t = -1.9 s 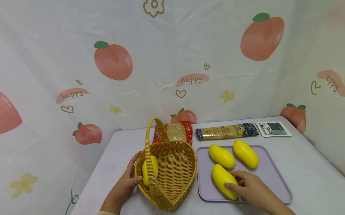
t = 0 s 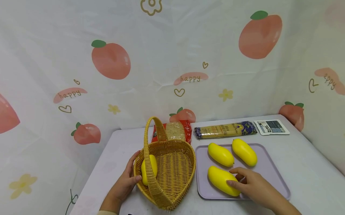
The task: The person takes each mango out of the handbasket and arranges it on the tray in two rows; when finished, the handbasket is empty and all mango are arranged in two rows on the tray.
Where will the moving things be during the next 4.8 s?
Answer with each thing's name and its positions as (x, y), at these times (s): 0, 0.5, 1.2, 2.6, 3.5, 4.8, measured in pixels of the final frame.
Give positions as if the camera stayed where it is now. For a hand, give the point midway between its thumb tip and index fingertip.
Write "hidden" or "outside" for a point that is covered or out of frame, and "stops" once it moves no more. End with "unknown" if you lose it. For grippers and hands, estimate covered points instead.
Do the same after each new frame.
yellow mango: (149, 170) (149, 170) (149, 170) (149, 170) (149, 170) (154, 185)
right hand: (226, 179) (226, 180) (237, 160) (181, 158) (158, 150) (151, 181)

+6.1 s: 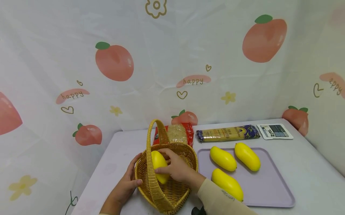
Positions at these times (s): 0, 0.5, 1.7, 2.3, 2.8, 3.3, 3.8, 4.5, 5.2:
yellow mango: (160, 167) (163, 167) (189, 185) (209, 189) (228, 180) (250, 171) (262, 167) (261, 184) (261, 187)
right hand: (154, 162) (158, 161) (186, 177) (209, 180) (230, 171) (252, 164) (262, 160) (256, 181) (258, 185)

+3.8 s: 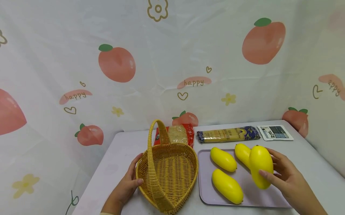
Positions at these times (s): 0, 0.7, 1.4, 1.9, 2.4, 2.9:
yellow mango: (261, 167) (261, 185) (261, 187) (259, 185) stops
right hand: (262, 160) (256, 182) stops

